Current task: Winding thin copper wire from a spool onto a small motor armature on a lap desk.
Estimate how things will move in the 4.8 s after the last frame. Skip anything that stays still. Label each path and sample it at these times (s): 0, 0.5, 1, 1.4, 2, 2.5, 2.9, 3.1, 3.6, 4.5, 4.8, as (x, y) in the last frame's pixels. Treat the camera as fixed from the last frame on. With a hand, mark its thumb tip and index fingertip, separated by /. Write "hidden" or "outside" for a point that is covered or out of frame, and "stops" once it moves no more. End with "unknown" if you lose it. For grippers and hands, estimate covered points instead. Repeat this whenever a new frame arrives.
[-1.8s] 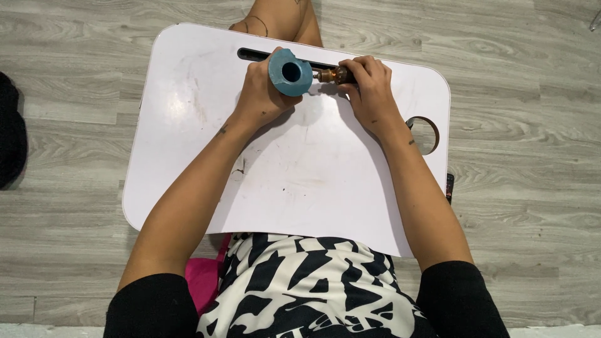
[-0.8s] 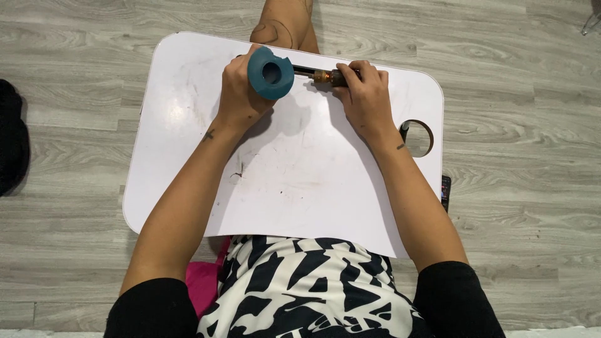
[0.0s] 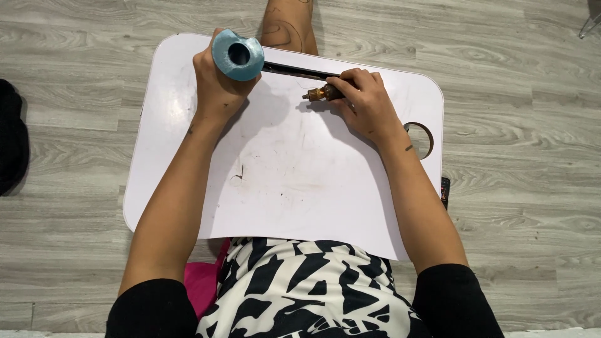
teal spool of copper wire: (238, 59) (236, 60) (248, 67) (230, 56) (205, 48) (199, 42) (180, 35) (190, 38) (174, 34) (168, 35) (166, 35)
small motor armature: (333, 91) (353, 70) (358, 67) (370, 75) (367, 67) (376, 82) (378, 63) (390, 56) (393, 71) (411, 63) (411, 72)
left hand: (262, 64)/(243, 53) (262, 66)/(242, 56) (276, 79)/(254, 65) (252, 65)/(235, 53) (236, 55)/(211, 44) (226, 48)/(205, 41) (213, 39)/(187, 32) (221, 42)/(201, 38) (204, 41)/(164, 25) (195, 36)/(170, 32) (194, 37)/(176, 30)
right hand: (334, 104)/(328, 81) (343, 77)/(352, 57) (353, 70)/(367, 55) (364, 82)/(359, 70) (358, 69)/(370, 51) (376, 92)/(367, 80) (366, 68)/(376, 51) (383, 55)/(389, 42) (389, 80)/(383, 69) (420, 57)/(404, 58) (400, 77)/(404, 67)

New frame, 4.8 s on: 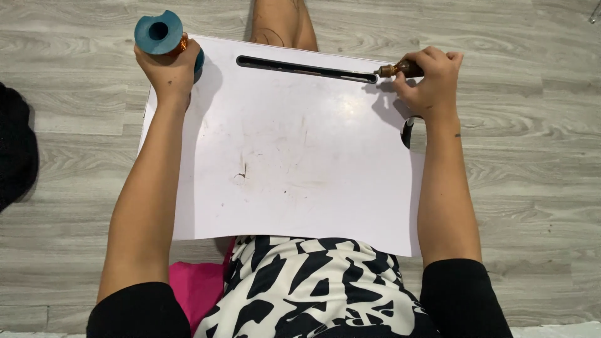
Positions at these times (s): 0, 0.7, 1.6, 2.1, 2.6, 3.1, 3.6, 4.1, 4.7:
teal spool of copper wire: (163, 38) (151, 35) (104, 34) (98, 33) (128, 35) (183, 53) (252, 84) (263, 99) (282, 109)
small motor armature: (408, 68) (429, 49) (408, 50) (402, 53) (365, 68) (360, 72) stops
left hand: (191, 39)/(172, 32) (181, 37)/(149, 29) (139, 35)/(90, 26) (134, 33)/(84, 21) (167, 39)/(104, 24) (221, 53)/(194, 31) (278, 103)/(268, 76) (288, 122)/(284, 91) (289, 111)/(299, 94)
right hand: (398, 72)/(401, 63) (429, 45)/(424, 37) (398, 54)/(409, 37) (392, 56)/(401, 41) (357, 74)/(362, 61) (352, 81)/(355, 63) (308, 122)/(292, 93) (322, 101)/(317, 99) (322, 96)/(315, 96)

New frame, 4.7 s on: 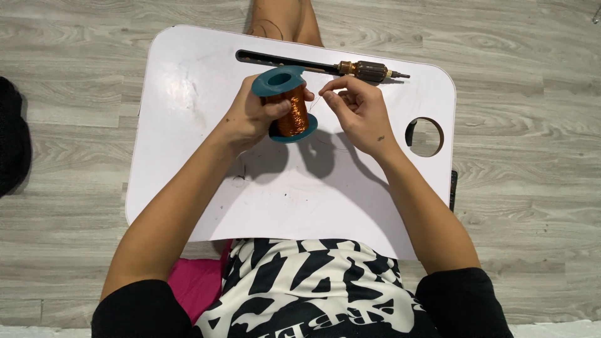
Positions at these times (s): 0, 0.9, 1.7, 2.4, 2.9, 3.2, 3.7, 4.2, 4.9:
teal spool of copper wire: (286, 105) (300, 106) (298, 101) (285, 78) (288, 99) (291, 108) (292, 98) (286, 78) (285, 89)
left hand: (294, 107)/(304, 90) (295, 114)/(311, 59) (278, 72)/(303, 70) (263, 63)/(264, 51) (292, 77)/(285, 74) (293, 87)/(290, 89) (273, 70)/(293, 73) (281, 67)/(266, 51) (305, 103)/(298, 76)
right hand: (328, 92)/(320, 92) (315, 102)/(305, 102) (321, 98)/(307, 97) (295, 124)/(294, 119) (311, 110)/(308, 105) (320, 105)/(315, 102) (321, 102)/(311, 97) (295, 121)/(290, 119) (301, 109)/(304, 108)

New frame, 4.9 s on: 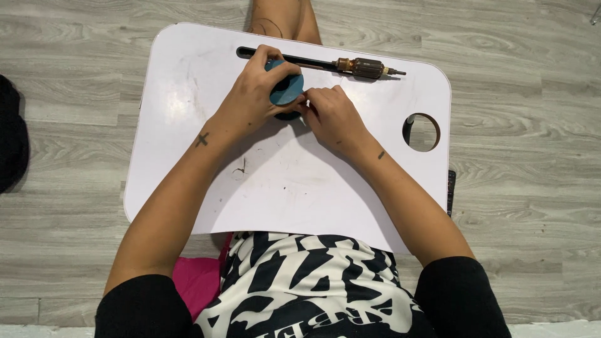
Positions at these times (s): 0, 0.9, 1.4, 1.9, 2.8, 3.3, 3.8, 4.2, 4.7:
teal spool of copper wire: (285, 87) (288, 86) (297, 78) (297, 74) (301, 70) (302, 71) (302, 68) (301, 68) (297, 69)
small motor armature: (366, 69) (366, 69) (366, 69) (366, 69) (366, 69) (366, 69) (366, 69) (352, 66) (349, 68)
left hand: (304, 101)/(298, 75) (291, 101)/(276, 44) (289, 90)/(292, 64) (310, 99)/(296, 66) (306, 100)/(300, 59) (300, 99)/(304, 61) (311, 91)/(304, 73) (309, 93)/(303, 71) (307, 93)/(304, 63)
right hand: (300, 107)/(304, 106) (311, 98)/(305, 92) (319, 91)/(312, 84) (320, 90)/(313, 84) (320, 86)/(318, 84) (323, 85)/(318, 78) (327, 84)/(318, 76) (343, 80)/(349, 53) (346, 80)/(344, 55)

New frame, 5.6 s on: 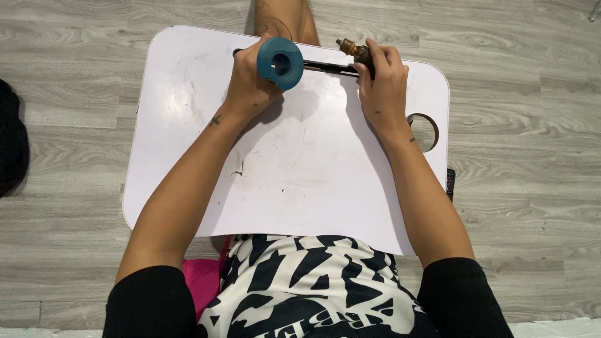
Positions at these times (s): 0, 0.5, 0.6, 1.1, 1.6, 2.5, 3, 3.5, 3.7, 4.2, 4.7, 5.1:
teal spool of copper wire: (280, 65) (274, 58) (265, 54) (239, 38) (249, 49) (227, 31) (220, 29) (205, 21) (209, 25) (202, 22) (172, 15) (173, 18)
small motor armature: (362, 56) (371, 52) (368, 56) (347, 75) (370, 54) (371, 71) (390, 63) (379, 70) (394, 61) (407, 54) (381, 72) (394, 57)
left hand: (294, 74)/(287, 60) (293, 74)/(283, 52) (288, 70)/(275, 50) (269, 45)/(250, 30) (273, 55)/(259, 43) (252, 41)/(238, 22) (246, 39)/(228, 22) (232, 28)/(210, 18) (234, 31)/(218, 23) (227, 27)/(211, 21) (202, 19)/(172, 7) (202, 19)/(181, 10)
right hand: (357, 65)/(366, 41) (364, 57)/(370, 37) (359, 60)/(362, 41) (341, 84)/(335, 66) (366, 60)/(379, 39) (366, 73)/(374, 64) (390, 61)/(384, 56) (372, 69)/(380, 62) (381, 59)/(389, 56) (409, 49)/(400, 43) (371, 77)/(375, 64) (382, 58)/(395, 48)

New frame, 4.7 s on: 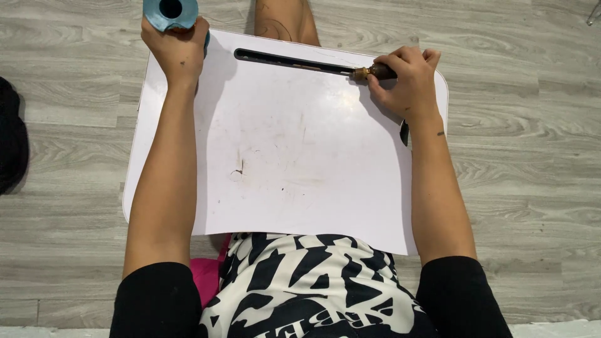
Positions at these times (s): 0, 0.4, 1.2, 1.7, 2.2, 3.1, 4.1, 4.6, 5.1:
teal spool of copper wire: (171, 14) (172, 17) (163, 16) (145, 16) (123, 12) (287, 64) (290, 102) (296, 94) (293, 149)
small motor armature: (380, 71) (393, 57) (407, 53) (392, 74) (367, 69) stops
left hand: (201, 19)/(171, 6) (201, 18)/(180, 9) (192, 14)/(171, 9) (174, 13)/(155, 11) outside (308, 78)/(300, 60) (300, 121)/(299, 92) (296, 107)/(303, 80) (292, 169)/(291, 122)
right hand: (370, 77)/(374, 64) (381, 57)/(394, 47) (409, 47)/(400, 45) (380, 77)/(386, 68) (354, 78)/(366, 59) (330, 98)/(331, 66) (337, 100)/(334, 100) (332, 98)/(331, 97) (318, 110)/(317, 107)

